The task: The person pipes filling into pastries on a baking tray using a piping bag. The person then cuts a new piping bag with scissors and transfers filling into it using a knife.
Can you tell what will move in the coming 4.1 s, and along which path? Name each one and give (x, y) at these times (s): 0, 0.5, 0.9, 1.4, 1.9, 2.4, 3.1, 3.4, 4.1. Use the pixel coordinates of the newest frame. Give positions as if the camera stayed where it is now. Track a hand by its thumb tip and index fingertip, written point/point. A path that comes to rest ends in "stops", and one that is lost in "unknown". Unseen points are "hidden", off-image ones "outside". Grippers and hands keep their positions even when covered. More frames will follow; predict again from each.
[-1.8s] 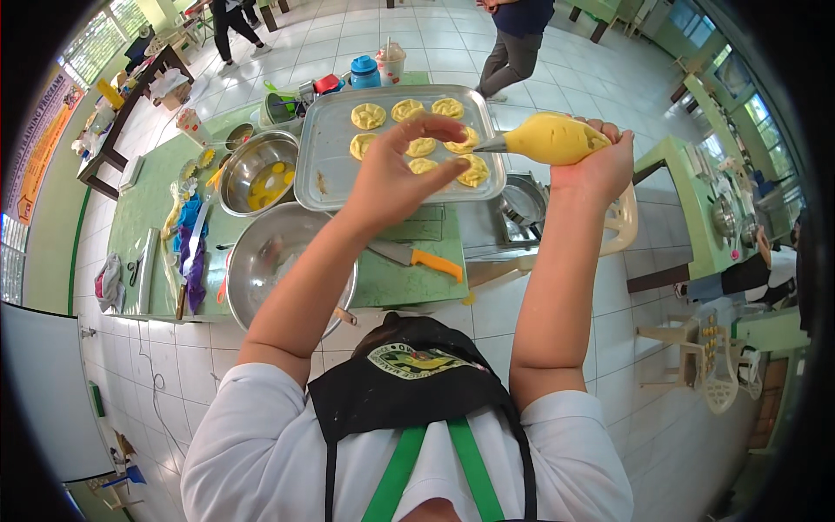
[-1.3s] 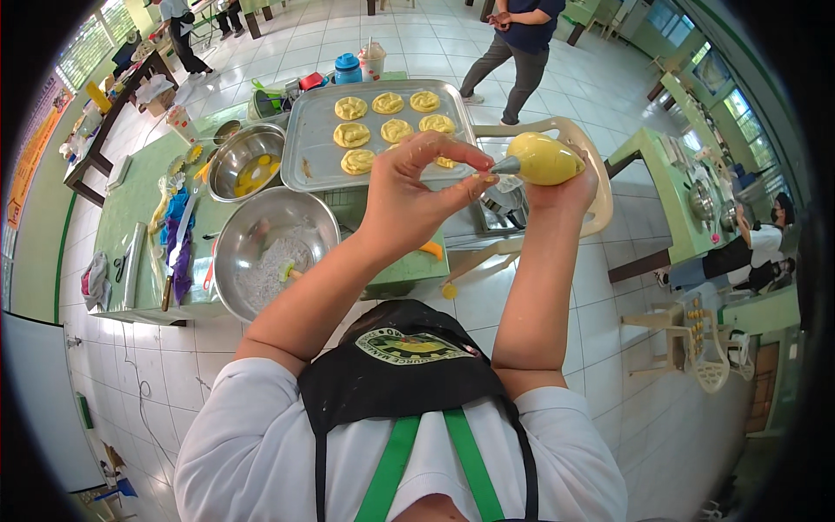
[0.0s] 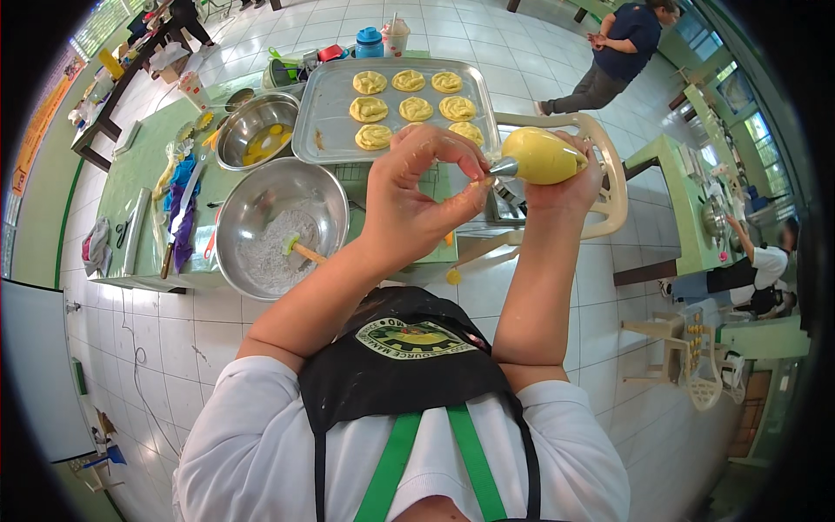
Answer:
piping bag with yellow filling and metal tip: (539, 155) (540, 170) (442, 189) (179, 243) (108, 281) (89, 274) (236, 155) (237, 159) (181, 154)
small metal spoon: hidden (216, 204) (216, 204) (216, 204) (216, 204) (216, 204) (216, 204) (196, 202) (141, 197)
left hand: (481, 190)/(471, 173) (374, 202)/(382, 186) unknown
right hand: (589, 149)/(577, 153) (608, 135)/(591, 164) (463, 129)/(460, 176) (163, 241)/(184, 251) (111, 296)/(110, 285) (110, 287)/(109, 290) (251, 131)/(240, 133) (254, 136)/(241, 141) (193, 123)/(178, 130)

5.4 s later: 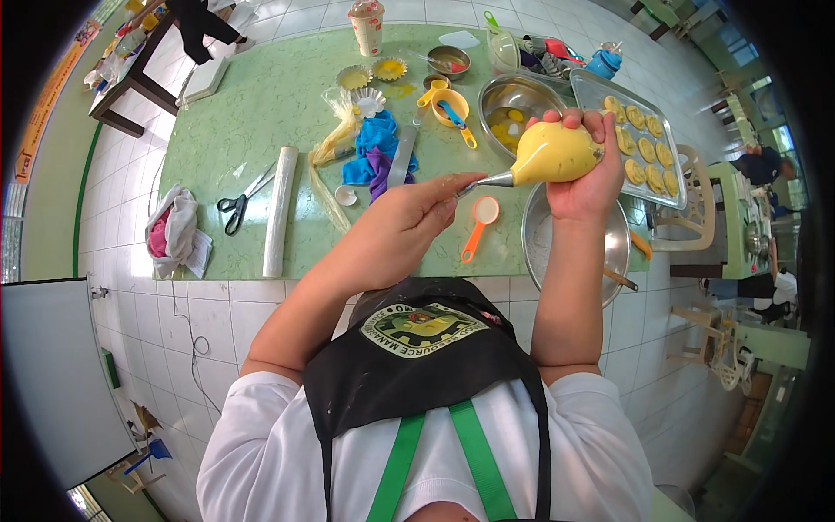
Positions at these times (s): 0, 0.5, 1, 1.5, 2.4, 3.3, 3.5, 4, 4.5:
piping bag with yellow filling and metal tip: (555, 153) (558, 146) (554, 148) (558, 152) (566, 158) (567, 157) (566, 157) (570, 161) (576, 163)
small metal spoon: (465, 191) (481, 211) (492, 198) (489, 206) (492, 211) (460, 185) stops
left hand: (454, 203)/(479, 181) (460, 215)/(498, 198) (469, 212)/(503, 183) (467, 218)/(502, 188) (479, 220)/(505, 200) (492, 217)/(483, 204) (489, 216)/(479, 204) stops
right hand: (612, 118)/(593, 133) (595, 116)/(579, 118) (575, 123)/(563, 120) (586, 125)/(571, 126) (612, 135)/(597, 148) (646, 136)/(616, 152) (649, 137)/(616, 154) (663, 145)/(625, 163) (683, 152)/(634, 172)

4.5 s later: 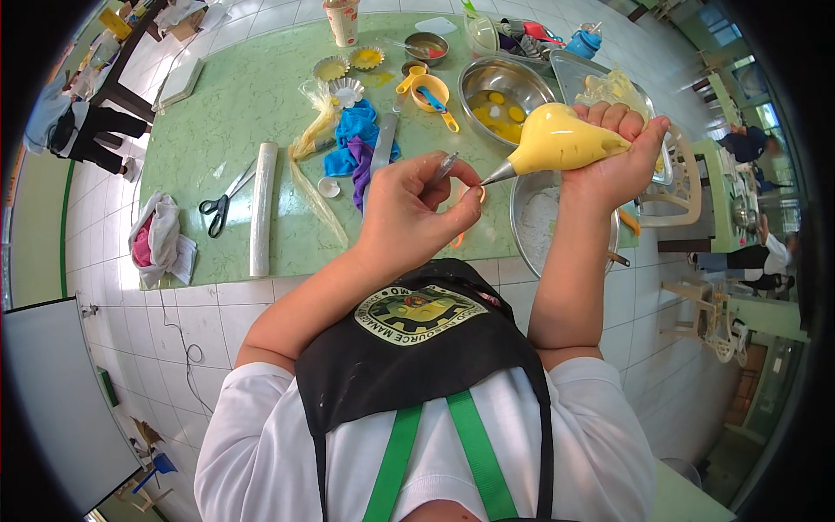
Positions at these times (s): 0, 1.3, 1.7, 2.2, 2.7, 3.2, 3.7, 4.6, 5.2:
piping bag with yellow filling and metal tip: (564, 140) (577, 150) (581, 153) (585, 152) (552, 182) (501, 161) (505, 100) (498, 103) (496, 104)
small metal spoon: (445, 167) (459, 174) (461, 177) (451, 179) hidden hidden hidden hidden hidden
left hand: (476, 198)/(466, 191) (493, 202)/(483, 194) (491, 201)/(483, 190) (475, 200)/(472, 190) (369, 141)/(376, 128) (555, 66)/(555, 104) outside (470, 134)/(472, 152) (482, 144)/(480, 160)
right hand: (672, 126)/(624, 146) (694, 144)/(645, 164) (715, 164)/(654, 175) (719, 168)/(660, 178) (657, 149)/(614, 170) (489, 123)/(484, 137) (499, 48)/(487, 95) (579, 48)/(548, 74) (595, 49)/(544, 79)

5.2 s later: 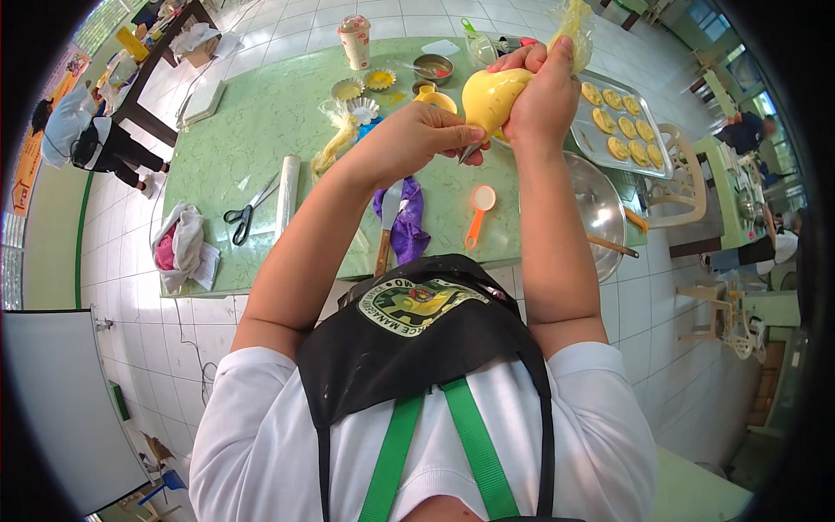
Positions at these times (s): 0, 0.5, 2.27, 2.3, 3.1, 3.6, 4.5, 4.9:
piping bag with yellow filling and metal tip: (493, 99) (499, 103) (570, 90) (570, 90) (555, 96) (550, 91) (492, 149) (541, 166)
left hand: (484, 133)/(485, 150) (492, 138)/(488, 155) (521, 161)/(510, 151) (520, 156)/(508, 147) (533, 149)/(527, 137) (527, 144)/(515, 129) outside/(604, 42) outside/(632, 4)
right hand: (569, 44)/(531, 74) (577, 47)/(546, 82) (657, 87)/(619, 87) (657, 88)/(620, 87) (616, 83)/(599, 92) (615, 71)/(598, 83) (560, 57)/(510, 64) (573, 100)/(530, 132)

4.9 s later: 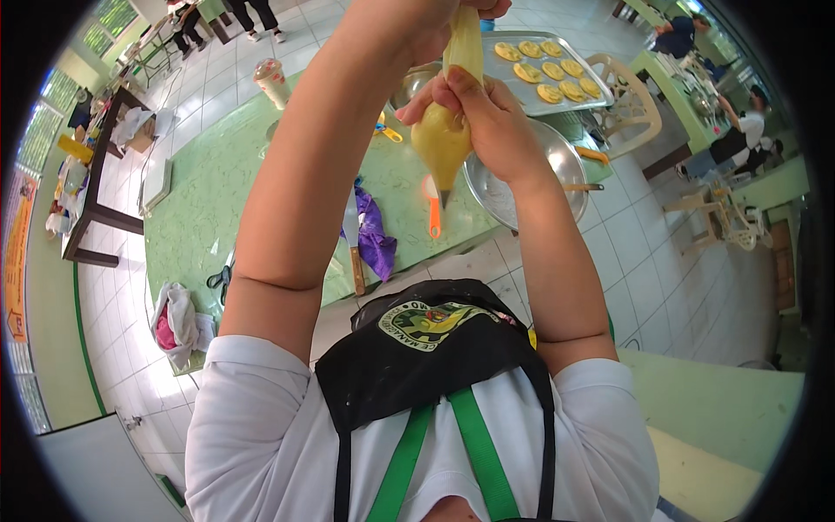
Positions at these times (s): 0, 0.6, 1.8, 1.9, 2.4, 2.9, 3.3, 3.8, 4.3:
piping bag with yellow filling and metal tip: (442, 137) (671, 192) (642, 120) (646, 110) (621, 89) (632, 91) (621, 66) (594, 65) (595, 75)
left hand: outside (742, 88)/(740, 100) (682, 87)/(674, 97) (654, 52)/(653, 63) (610, 64)/(604, 61) (644, 65)/(623, 61) (566, 66)/(558, 63) (555, 81)/(549, 70) (543, 78)/(545, 70)
right hand: (452, 65)/(428, 111) (701, 147)/(676, 164) (647, 106)/(642, 119) (653, 89)/(653, 110) (618, 81)/(605, 69) (637, 63)/(626, 71) (629, 51)/(626, 59) (594, 55)/(596, 58) (594, 62)/(598, 65)

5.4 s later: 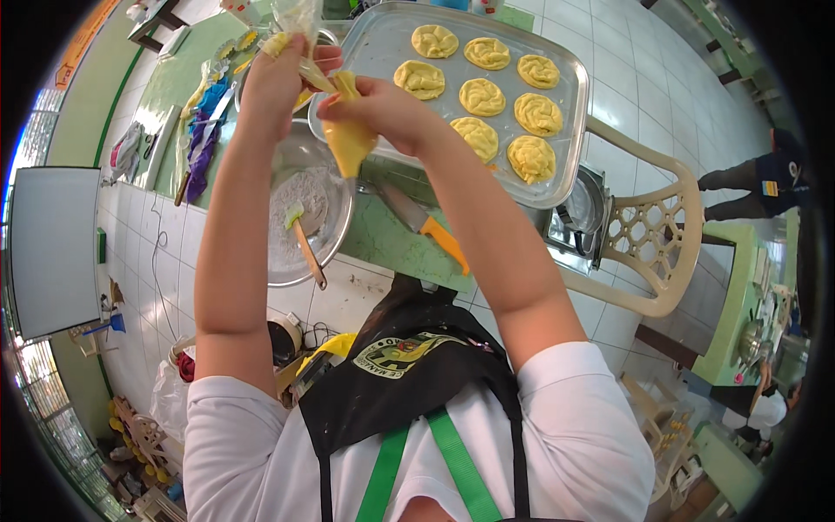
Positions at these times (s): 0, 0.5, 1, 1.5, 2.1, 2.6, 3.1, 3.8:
piping bag with yellow filling and metal tip: (347, 130) (367, 87) (523, 98) (470, 63) (449, 58) (444, 56) (478, 63) (565, 128)
left hand: (300, 37)/(322, 45) (394, 13)/(406, 22) (428, 89)/(431, 75) (421, 65)/(428, 60) (425, 77)/(427, 68) (428, 80)/(425, 72) (433, 73)/(435, 66) (527, 174)/(525, 149)
right hand: (325, 112)/(324, 104) (349, 71)/(377, 54) (537, 70)/(555, 74) (482, 41)/(489, 44) (462, 38)/(468, 37) (457, 40)/(468, 33) (502, 35)/(512, 34) (601, 90)/(588, 80)

